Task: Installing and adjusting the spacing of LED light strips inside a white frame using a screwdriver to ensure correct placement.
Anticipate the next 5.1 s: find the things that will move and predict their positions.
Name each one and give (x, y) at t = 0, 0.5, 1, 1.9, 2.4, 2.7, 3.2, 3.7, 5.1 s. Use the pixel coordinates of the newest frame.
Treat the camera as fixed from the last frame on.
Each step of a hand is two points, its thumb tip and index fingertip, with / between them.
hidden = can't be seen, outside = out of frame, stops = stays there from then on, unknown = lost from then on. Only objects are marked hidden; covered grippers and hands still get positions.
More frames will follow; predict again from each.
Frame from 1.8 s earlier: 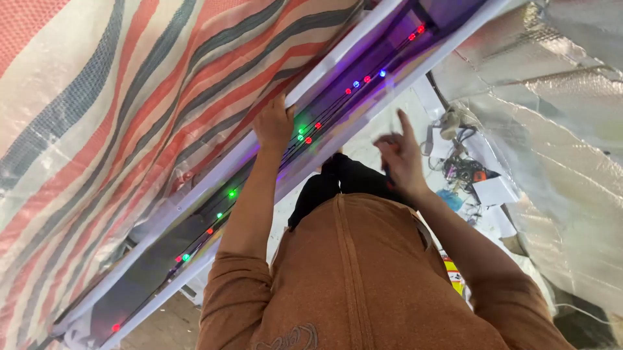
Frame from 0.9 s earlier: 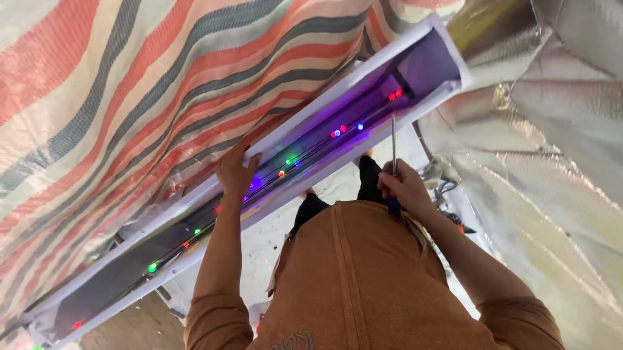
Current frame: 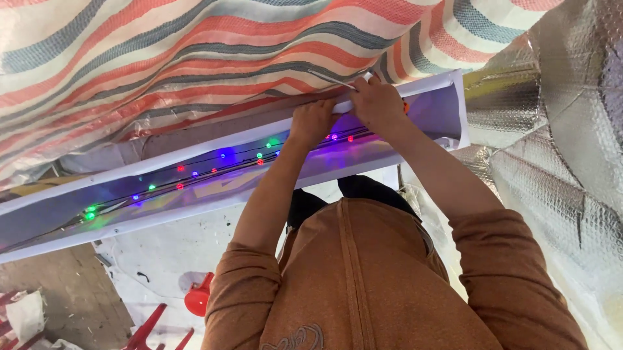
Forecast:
orange and blue screwdriver: (358, 89) (361, 92) (328, 157) (261, 210) (191, 234) (193, 226) (174, 238) (170, 231) (204, 220)
white sign frame with LED lights: (243, 163) (247, 162) (206, 174) (152, 199) (132, 200) (137, 203) (124, 207) (127, 205) (147, 200)
left hand: (337, 117)/(332, 105) (333, 120)/(332, 93) (271, 196)/(262, 185) (186, 230)/(163, 225) (179, 219)/(177, 213) (187, 219)/(181, 214) (157, 230)/(153, 221) (158, 229)/(153, 223) (178, 226)/(172, 219)
right hand: (356, 101)/(358, 99) (359, 100)/(360, 99) (326, 172)/(324, 165) (260, 209)/(245, 200) (186, 226)/(177, 220) (191, 220)/(181, 214) (160, 240)/(157, 225) (161, 230)/(157, 221) (202, 221)/(193, 211)

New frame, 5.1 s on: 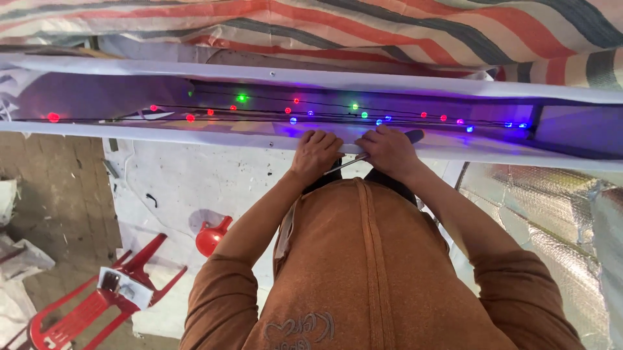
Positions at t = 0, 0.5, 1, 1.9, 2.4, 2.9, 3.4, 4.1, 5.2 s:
orange and blue screwdriver: (370, 156) (396, 169) (395, 163) (401, 143) (472, 136) (462, 134) (465, 131) (489, 165) (467, 162)
white sign frame with LED lights: (311, 110) (320, 113) (332, 115) (345, 115) (353, 112) (366, 109) (377, 112) (379, 112) (360, 125)
left hand: (347, 152)/(340, 142) (347, 152)/(341, 144) (359, 157)/(350, 145) (383, 150)/(370, 152) (394, 147)/(394, 127) (447, 144)/(439, 142) (447, 142)/(441, 141) (442, 141)/(434, 140) (355, 165)/(343, 151)
right hand: (363, 156)/(360, 141) (384, 155)/(385, 145) (381, 160)/(389, 149) (391, 149)/(398, 155) (471, 140)/(473, 146) (458, 150)/(463, 149) (457, 145)/(463, 146) (468, 162)/(468, 148) (448, 172)/(446, 141)

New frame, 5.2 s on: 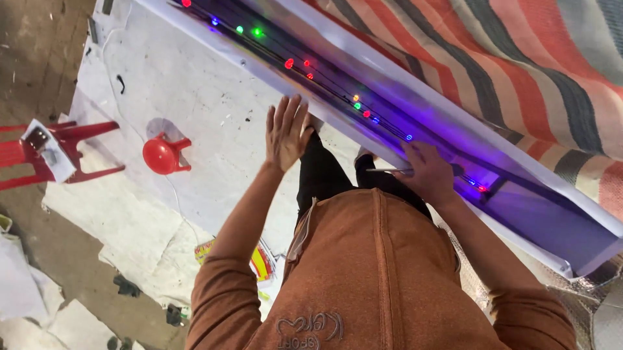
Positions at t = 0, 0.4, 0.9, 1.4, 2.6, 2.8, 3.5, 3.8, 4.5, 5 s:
orange and blue screwdriver: (411, 171) (348, 150) (347, 147) (316, 136) (271, 113) (268, 112) (267, 98) (270, 89) (278, 90) (318, 108)
white sign frame with LED lights: (336, 89) (321, 83) (302, 69) (284, 61) (265, 61) (265, 61) (272, 62) (277, 62) (282, 60) (285, 68)
left hand: (313, 126)/(306, 104) (322, 130)/(323, 109) (330, 131)/(328, 117) (283, 107)/(290, 98) (244, 92)/(239, 73) (241, 91)/(238, 74) (251, 98)/(250, 85) (249, 91)/(251, 86) (259, 86)/(254, 82) (259, 84)/(252, 82)
right hand: (391, 173)/(403, 144) (335, 139)/(340, 120) (336, 137)/(343, 125) (300, 132)/(310, 109) (253, 105)/(261, 87) (255, 101)/(263, 88) (252, 102)/(261, 95) (260, 96)/(269, 99) (267, 92)/(278, 101) (299, 103)/(302, 91)

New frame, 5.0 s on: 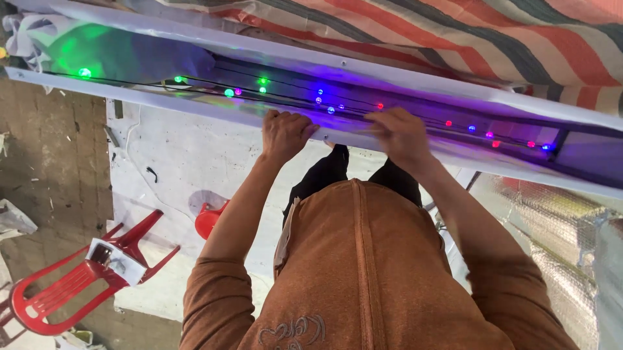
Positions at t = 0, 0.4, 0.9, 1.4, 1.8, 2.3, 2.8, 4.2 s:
orange and blue screwdriver: (389, 128) (460, 193) (509, 180) (522, 174) (480, 167) (410, 187) (385, 164) (395, 143)
white sign frame with LED lights: (336, 102) (363, 104) (385, 106) (361, 104) (340, 110) (336, 96) (339, 94) (347, 92)
left hand: (317, 127)/(307, 127) (331, 140)/(313, 128) (360, 146)/(356, 123) (403, 150)/(404, 133) (311, 147)/(314, 135) (335, 137)/(343, 126) (338, 138)/(343, 131) (341, 133)/(343, 131)
right hand: (368, 130)/(367, 117) (452, 183)/(443, 168) (483, 191)/(498, 163) (509, 193)/(537, 157) (483, 205)/(485, 189) (415, 203)/(443, 202) (388, 172)/(407, 172) (408, 140)/(427, 140)

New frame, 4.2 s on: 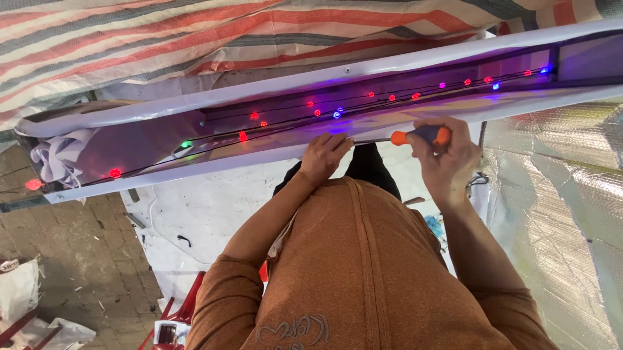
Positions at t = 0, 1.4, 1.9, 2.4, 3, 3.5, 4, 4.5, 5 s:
orange and blue screwdriver: (403, 138) (412, 143) (420, 138) (413, 139) (407, 140) (410, 144) (408, 141) (409, 143) (425, 123)
white sign frame with LED lights: (341, 107) (390, 96) (390, 96) (390, 96) (356, 101) (355, 101) (359, 101) stops
right hand: (414, 131)/(433, 125) (406, 151)/(406, 134) (417, 153)/(426, 133) (412, 155)/(416, 136) (407, 156)/(414, 134) (413, 160)/(417, 141) (414, 156)/(414, 138) (409, 159)/(411, 141) (437, 131)/(447, 112)

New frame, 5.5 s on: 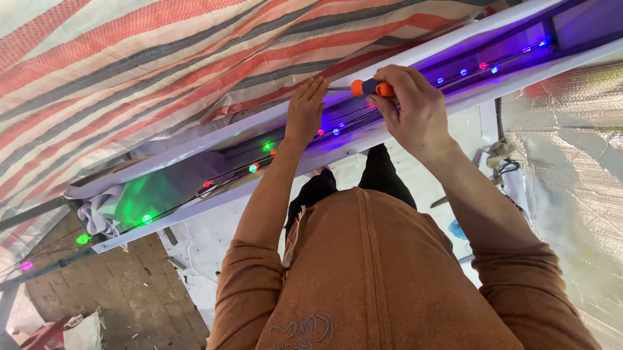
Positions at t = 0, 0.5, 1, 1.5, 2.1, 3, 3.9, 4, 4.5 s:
orange and blue screwdriver: (362, 87) (353, 80) (349, 77) (339, 78) (343, 79) (342, 77) (538, 172) (505, 201) (452, 213)
white sign frame with LED lights: (336, 122) (332, 120) (330, 120) (332, 123) (336, 128) (340, 127) (319, 152) (331, 144) (391, 117)
left hand: (323, 103)/(327, 81) (320, 101)/(327, 84) (321, 98)/(327, 85) (322, 99)/(327, 85) (329, 96)/(324, 80) (323, 101)/(326, 83) (301, 189)/(298, 175) (312, 180)/(311, 167) (374, 148)/(363, 142)
right hand: (372, 90)/(379, 75) (360, 82)/(366, 65) (351, 81)/(360, 61) (345, 86)/(342, 64) (353, 85)/(344, 62) (350, 86)/(346, 66) (522, 207)/(513, 169) (489, 232)/(484, 196) (436, 223)/(437, 217)

